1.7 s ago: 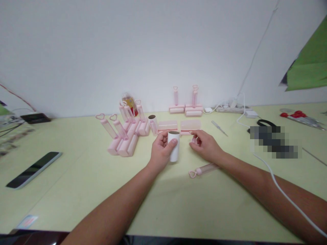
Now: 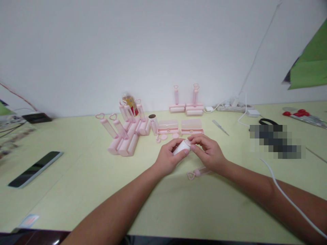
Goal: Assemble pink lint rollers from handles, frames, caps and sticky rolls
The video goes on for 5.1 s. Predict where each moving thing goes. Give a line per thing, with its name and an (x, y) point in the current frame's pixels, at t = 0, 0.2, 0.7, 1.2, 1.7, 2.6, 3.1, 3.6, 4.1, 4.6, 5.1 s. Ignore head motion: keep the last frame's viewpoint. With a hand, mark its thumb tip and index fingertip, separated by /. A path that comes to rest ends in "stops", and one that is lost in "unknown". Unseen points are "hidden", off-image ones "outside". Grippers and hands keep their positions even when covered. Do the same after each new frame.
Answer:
white sticky roll: (181, 149) (181, 149) (182, 149) (182, 149) (181, 148) (177, 151) (172, 147) (174, 148) (182, 154) (185, 157) (186, 157)
pink roller frame: (193, 131) (193, 131) (193, 131) (193, 131) (193, 131) (193, 133) (193, 143) (193, 166) (191, 164) (193, 165) (193, 163)
left hand: (189, 151)/(187, 143) (188, 151)/(187, 143) (188, 151)/(187, 142) (188, 151)/(186, 143) (186, 148)/(181, 135) (179, 139)/(178, 135) (172, 136)/(173, 132) (172, 137)/(174, 135) (183, 144)/(183, 139) (194, 156)/(187, 142) (192, 156)/(190, 142)
right hand: (192, 147)/(192, 147) (192, 148)/(192, 146) (192, 147)/(193, 145) (192, 149)/(192, 143) (194, 151)/(188, 142) (204, 139)/(202, 135) (205, 134)/(202, 133) (191, 142)/(190, 143) (191, 143)/(193, 145) (193, 143)/(190, 143) (192, 141)/(187, 142)

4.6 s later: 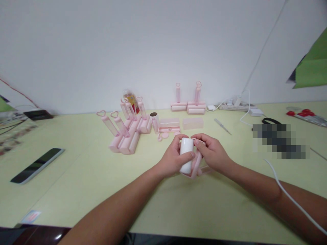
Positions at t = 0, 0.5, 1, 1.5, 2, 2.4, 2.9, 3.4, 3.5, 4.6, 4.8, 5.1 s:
white sticky roll: (186, 155) (188, 155) (188, 153) (186, 151) (186, 151) (186, 151) (179, 150) (168, 145) (167, 145) (171, 148) (172, 149) (174, 151)
pink roller frame: (196, 163) (197, 161) (196, 161) (194, 157) (194, 156) (194, 156) (188, 152) (176, 145) (175, 144) (179, 147) (180, 148) (183, 150)
pink handle with heart loop: (206, 170) (206, 170) (206, 170) (206, 170) (206, 170) (206, 170) (206, 170) (202, 167) (200, 161) (210, 142) (210, 145) (215, 150)
left hand: (196, 155)/(189, 140) (194, 155)/(192, 141) (196, 158)/(188, 135) (192, 156)/(185, 136) (192, 156)/(185, 134) (193, 156)/(186, 134) (186, 147)/(180, 130) (171, 138)/(176, 136) (171, 138)/(176, 136) (176, 141)/(175, 134) (177, 141)/(175, 133) (181, 145)/(176, 132)
right hand: (195, 141)/(192, 142) (194, 139)/(189, 141) (198, 141)/(195, 137) (198, 144)/(193, 139) (197, 145)/(193, 140) (197, 145)/(193, 140) (194, 144)/(188, 144) (204, 172)/(203, 170) (201, 165)/(201, 163) (206, 141)/(213, 139) (202, 145)/(203, 140) (197, 151)/(194, 145)

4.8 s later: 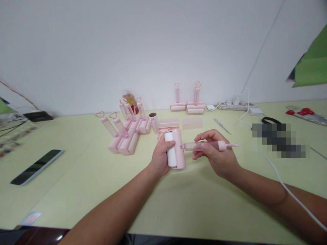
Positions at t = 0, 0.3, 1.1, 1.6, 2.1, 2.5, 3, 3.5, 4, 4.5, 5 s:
white sticky roll: (171, 149) (173, 151) (176, 154) (174, 153) (176, 145) (173, 151) (172, 150) (173, 151) (173, 152) (174, 150) (175, 145)
pink roller frame: (179, 148) (181, 150) (186, 154) (183, 153) (179, 156) (180, 156) (179, 154) (180, 155) (180, 157) (180, 155) (182, 149)
pink handle with heart loop: (207, 146) (212, 150) (217, 152) (214, 156) (202, 171) (201, 170) (200, 171) (200, 174) (199, 174) (200, 173) (198, 170)
translucent pink roller cover: (193, 123) (193, 123) (193, 123) (193, 123) (193, 123) (193, 123) (204, 104) (166, 140) (167, 145) (172, 146) (174, 144)
left hand: (176, 142)/(174, 134) (179, 145)/(175, 133) (184, 150)/(178, 135) (184, 148)/(178, 135) (182, 140)/(178, 133) (197, 114)/(193, 110) (200, 112)/(196, 102) (164, 143)/(166, 134) (166, 150)/(169, 139) (171, 150)/(173, 140) (178, 157)/(178, 141)
right hand: (200, 146)/(202, 140) (196, 151)/(193, 146) (199, 150)/(193, 146) (193, 160)/(189, 149) (188, 161)/(185, 158) (187, 164)/(186, 162) (187, 165)/(186, 161) (188, 166)/(185, 161) (186, 166)/(183, 162) (186, 161)/(186, 162) (185, 158)/(185, 159)

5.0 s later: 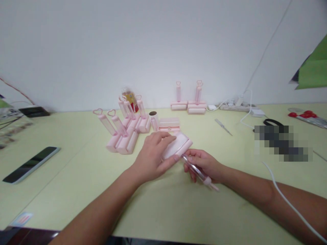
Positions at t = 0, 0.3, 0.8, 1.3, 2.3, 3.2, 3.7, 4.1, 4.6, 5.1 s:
pink roller frame: (182, 150) (185, 151) (144, 149) (140, 142) hidden (140, 138) stops
pink handle with heart loop: (199, 173) (196, 182) (135, 129) (130, 126) stops
translucent pink roller cover: (175, 144) (181, 148) (146, 152) (143, 147) hidden (143, 143) stops
white sticky roll: (153, 118) (153, 118) (153, 118) (153, 118) (153, 118) (153, 117) (187, 141) (195, 139) (199, 137) (197, 142)
round pink end cap: hidden (177, 134) (177, 134) (177, 134) (177, 134) (177, 134) (177, 134) (177, 134) (177, 134) (177, 144)
left hand: (178, 159)/(178, 141) (190, 174)/(197, 165) (147, 133)/(141, 138) (142, 129)/(130, 128) (154, 142)/(152, 144) (158, 110)/(153, 107) (188, 136)/(185, 139) (184, 123)/(184, 126) (176, 136)/(174, 139) (181, 145)/(179, 147)
right hand: (186, 159)/(185, 160) (186, 165)/(187, 176) (186, 165)/(180, 165) (186, 166)/(180, 165) (185, 169)/(179, 165) (184, 169)/(179, 164) (191, 153)/(187, 142) (189, 151)/(191, 145) (191, 148)/(194, 141) (191, 152)/(191, 141)

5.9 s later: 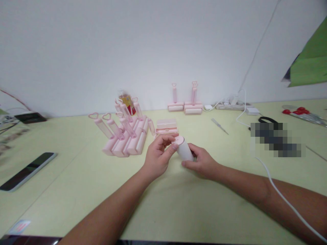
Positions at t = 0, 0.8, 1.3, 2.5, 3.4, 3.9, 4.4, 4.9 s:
white sticky roll: (184, 150) (187, 147) (191, 150) (191, 160) (189, 147) stops
round pink end cap: (179, 140) (180, 136) (186, 135) hidden hidden hidden hidden hidden
round pink end cap: hidden hidden hidden (172, 150) (181, 157) (175, 147) (176, 144) (176, 144)
left hand: (177, 146)/(175, 143) (182, 154)/(164, 122) (170, 146)/(171, 133) (174, 153)/(173, 147) (183, 156)/(177, 143) (177, 147)/(171, 138) stops
right hand: (183, 163)/(182, 153) (186, 159)/(183, 148) (189, 158)/(187, 137) (190, 152)/(192, 146) (196, 139)/(194, 137) (196, 140)/(196, 137) (195, 141)/(198, 139) (195, 141)/(198, 140)

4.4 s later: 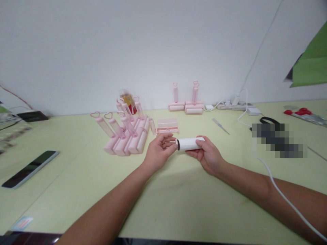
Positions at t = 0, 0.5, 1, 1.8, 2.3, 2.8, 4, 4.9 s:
white sticky roll: (191, 144) (190, 144) (187, 143) (182, 140) (171, 143) (173, 146) (175, 148) (175, 150)
round pink end cap: (177, 144) (177, 144) (175, 140) (171, 132) hidden hidden hidden hidden
pink roller frame: (168, 130) (168, 130) (168, 130) (168, 130) (168, 130) (169, 130) (183, 157) (181, 156)
left hand: (178, 146)/(173, 137) (179, 146)/(174, 138) (176, 143)/(174, 139) (183, 150)/(172, 129) (176, 144)/(165, 129) (179, 151)/(171, 131) (179, 151)/(173, 133) (178, 154)/(175, 134)
right hand: (196, 141)/(199, 139) (196, 140)/(199, 139) (194, 141)/(192, 140) (192, 147)/(185, 145) (182, 157)/(178, 149) (181, 137)/(181, 136) (183, 134)/(184, 140) (185, 133)/(182, 138)

